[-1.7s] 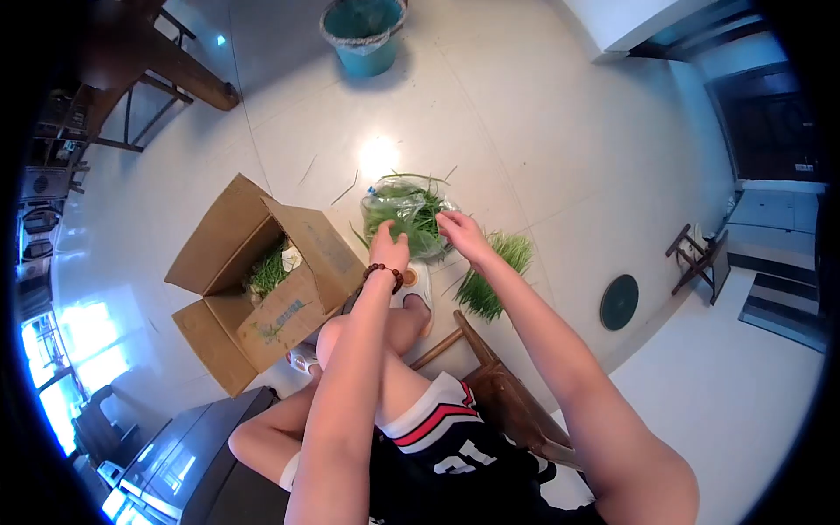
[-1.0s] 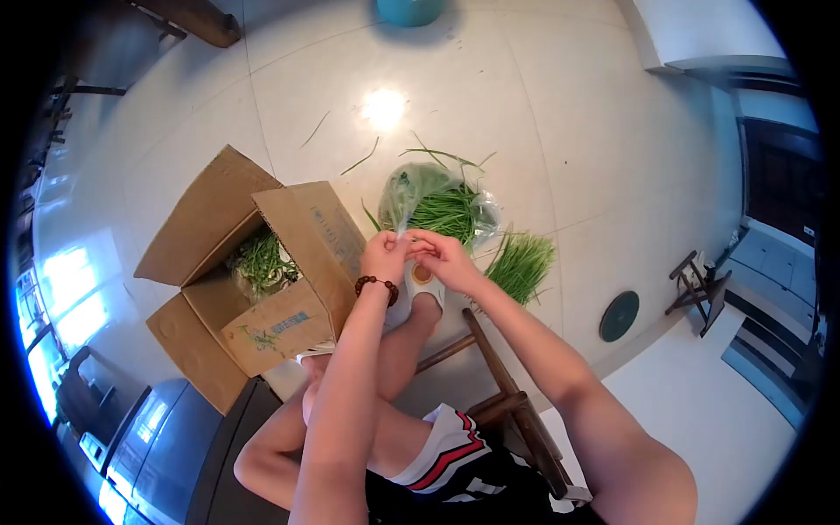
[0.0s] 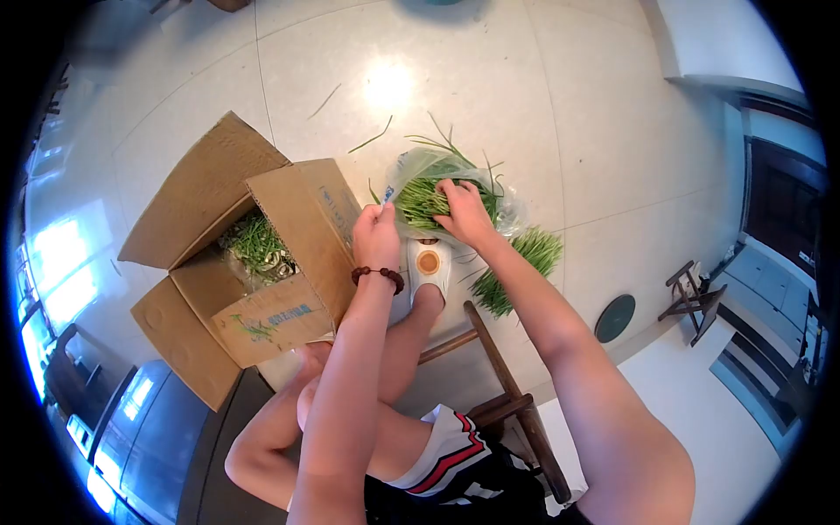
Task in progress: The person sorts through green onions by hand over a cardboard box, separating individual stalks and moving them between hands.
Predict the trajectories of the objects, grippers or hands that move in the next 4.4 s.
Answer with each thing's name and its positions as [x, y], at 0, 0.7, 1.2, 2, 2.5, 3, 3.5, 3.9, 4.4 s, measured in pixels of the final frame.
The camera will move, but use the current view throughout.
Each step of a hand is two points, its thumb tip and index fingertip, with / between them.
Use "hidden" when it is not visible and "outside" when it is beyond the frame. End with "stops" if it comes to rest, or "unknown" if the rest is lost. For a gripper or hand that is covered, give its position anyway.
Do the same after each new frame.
clear plastic bag of green onions: [449, 194] [433, 195] [426, 198] [430, 194] [439, 222] stops
large bunch of green onions: [444, 202] [463, 192] [457, 197] [580, 203] [767, 364] hidden outside outside outside
left hand: [385, 205]/[390, 221] [426, 218]/[406, 190] [446, 225]/[432, 200] [453, 237]/[434, 220] unknown
right hand: [436, 218]/[438, 194] [461, 190]/[471, 179] [458, 197]/[463, 182] [598, 191]/[611, 181] unknown

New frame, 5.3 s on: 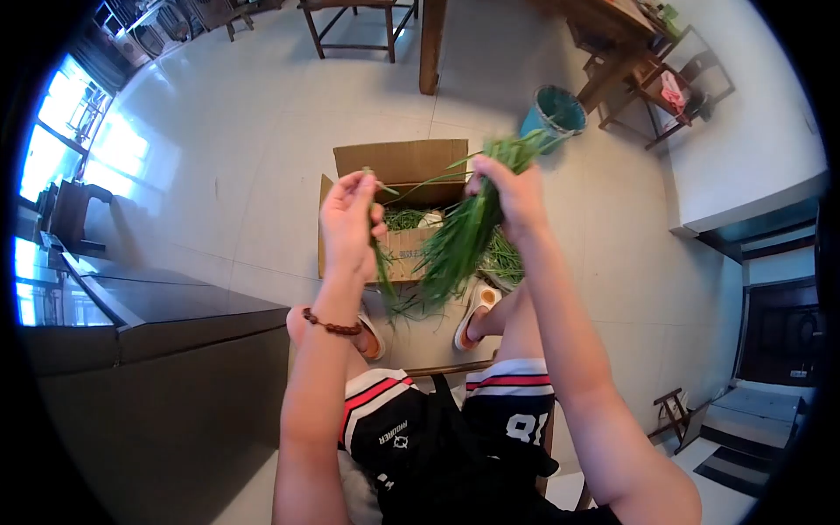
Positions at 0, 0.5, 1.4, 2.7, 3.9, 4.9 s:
large bunch of green onions: [478, 214] [432, 201] [432, 191] [397, 213] [431, 188] [437, 190]
small bunch of green onion stalks: [377, 243] [391, 214] [395, 187] [375, 201] [388, 188] [388, 189]
left hand: [369, 177]/[368, 176] [396, 184]/[398, 181] [392, 186]/[393, 183] [367, 176]/[368, 175] [405, 174]/[405, 174] [404, 178]/[401, 178]
right hand: [478, 158]/[483, 162] [406, 194]/[409, 190] [409, 172]/[418, 177] [384, 225]/[385, 212] [414, 166]/[421, 170] [416, 170]/[422, 172]

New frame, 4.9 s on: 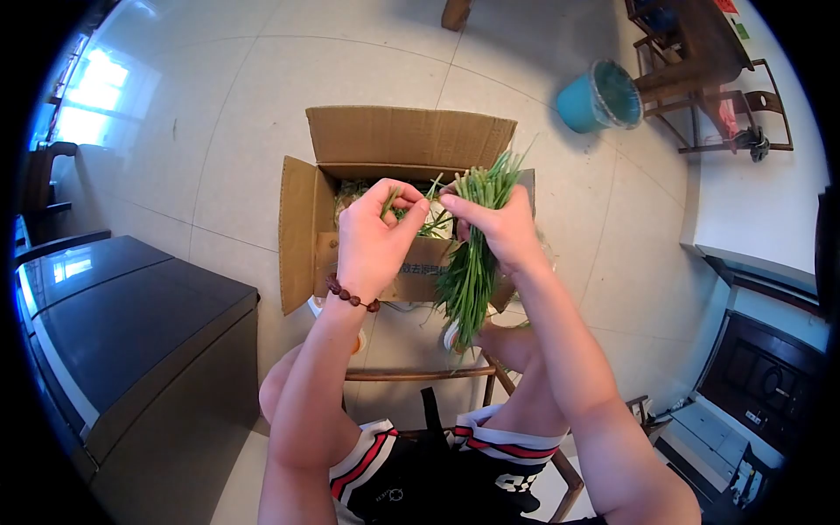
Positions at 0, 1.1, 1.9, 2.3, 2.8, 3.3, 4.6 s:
small bunch of green onion stalks: [392, 223] [384, 231] [402, 236] [398, 240] [392, 238] [392, 227] [383, 230]
left hand: [422, 207]/[417, 203] [410, 195]/[412, 189] [397, 180]/[407, 191] [428, 194]/[431, 191] [410, 182]/[416, 182] [433, 202]/[429, 192] [425, 198]/[418, 190]
right hand: [448, 199]/[455, 198] [463, 181]/[464, 172] [450, 190]/[458, 195] [431, 210]/[439, 208] [440, 207]/[444, 192] [448, 200]/[446, 191] [446, 199]/[454, 192]

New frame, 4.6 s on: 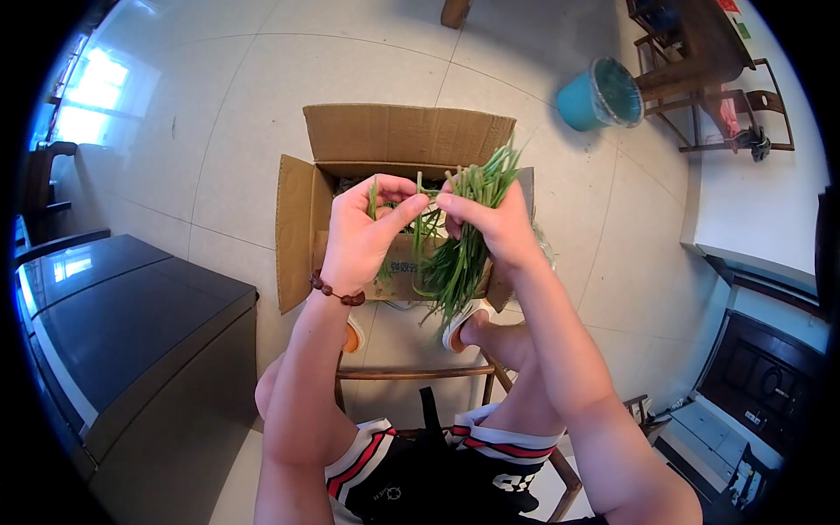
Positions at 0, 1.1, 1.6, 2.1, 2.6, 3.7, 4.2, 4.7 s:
large bunch of green onions: [471, 234] [478, 228] [473, 239] [471, 247] [465, 246] [459, 243] [491, 238] [534, 222]
small bunch of green onion stalks: [378, 230] [383, 241] [357, 244] [362, 246] [384, 231] [368, 222] [300, 214] [303, 223]
left hand: [421, 197]/[414, 189] [415, 205]/[424, 213] [348, 170]/[358, 196] [378, 189]/[378, 205] [429, 202]/[428, 196] [379, 171]/[388, 171] [236, 155]/[250, 145] [291, 164]/[304, 160]
right hand: [442, 198]/[451, 191] [457, 175]/[464, 179] [444, 191]/[452, 188] [460, 188]/[459, 188] [435, 208]/[438, 206] [423, 223]/[433, 225] [452, 219]/[460, 208] [521, 168]/[525, 163]

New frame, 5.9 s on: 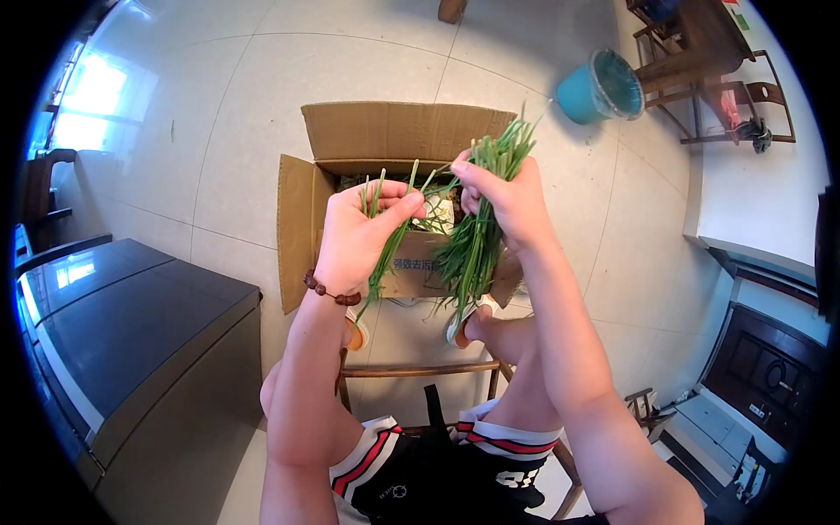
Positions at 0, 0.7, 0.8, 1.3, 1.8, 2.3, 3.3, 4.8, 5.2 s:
large bunch of green onions: [482, 220] [471, 223] [467, 225] [461, 228] [460, 228] [459, 229] [457, 227] [459, 227] [491, 223]
small bunch of green onion stalks: [387, 238] [381, 234] [381, 237] [387, 244] [384, 251] [379, 252] [388, 245] [392, 246] [408, 247]
left hand: [415, 197]/[415, 197] [402, 187]/[412, 192] [404, 188]/[414, 191] [422, 205]/[427, 210] [417, 205]/[424, 220] [417, 206]/[425, 214] [417, 199]/[427, 207] [416, 197]/[429, 202] [428, 214]/[444, 224]
right hand: [458, 165]/[459, 168] [435, 180]/[438, 176] [432, 181]/[435, 177] [429, 182]/[436, 184] [422, 195]/[426, 189] [426, 193]/[434, 194] [429, 178]/[437, 174] [424, 184]/[431, 186] [477, 154]/[488, 159]

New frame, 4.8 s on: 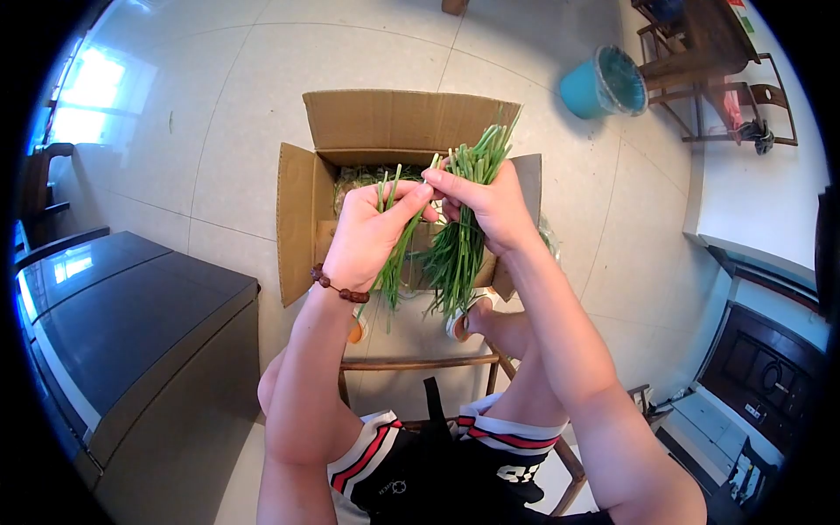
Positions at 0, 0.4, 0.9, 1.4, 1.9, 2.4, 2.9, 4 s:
large bunch of green onions: [467, 219] [500, 215] [480, 218] [478, 215] [495, 214] [480, 223] [469, 226] [468, 231]
small bunch of green onion stalks: [398, 238] [414, 239] [392, 230] [415, 222] [376, 211] [398, 218] [404, 209] [343, 201]
left hand: [423, 187]/[437, 193] [436, 205]/[451, 216] [401, 165]/[426, 183] [429, 176]/[427, 193] [372, 150]/[381, 195] [427, 172]/[425, 171] [438, 190]/[438, 180] [300, 135]/[315, 135]
right hand: [432, 174]/[438, 176] [487, 144]/[497, 150] [440, 184]/[452, 190] [437, 178]/[443, 180] [463, 176]/[477, 179] [459, 158]/[436, 168] [441, 169]/[421, 172] [422, 223]/[426, 199]

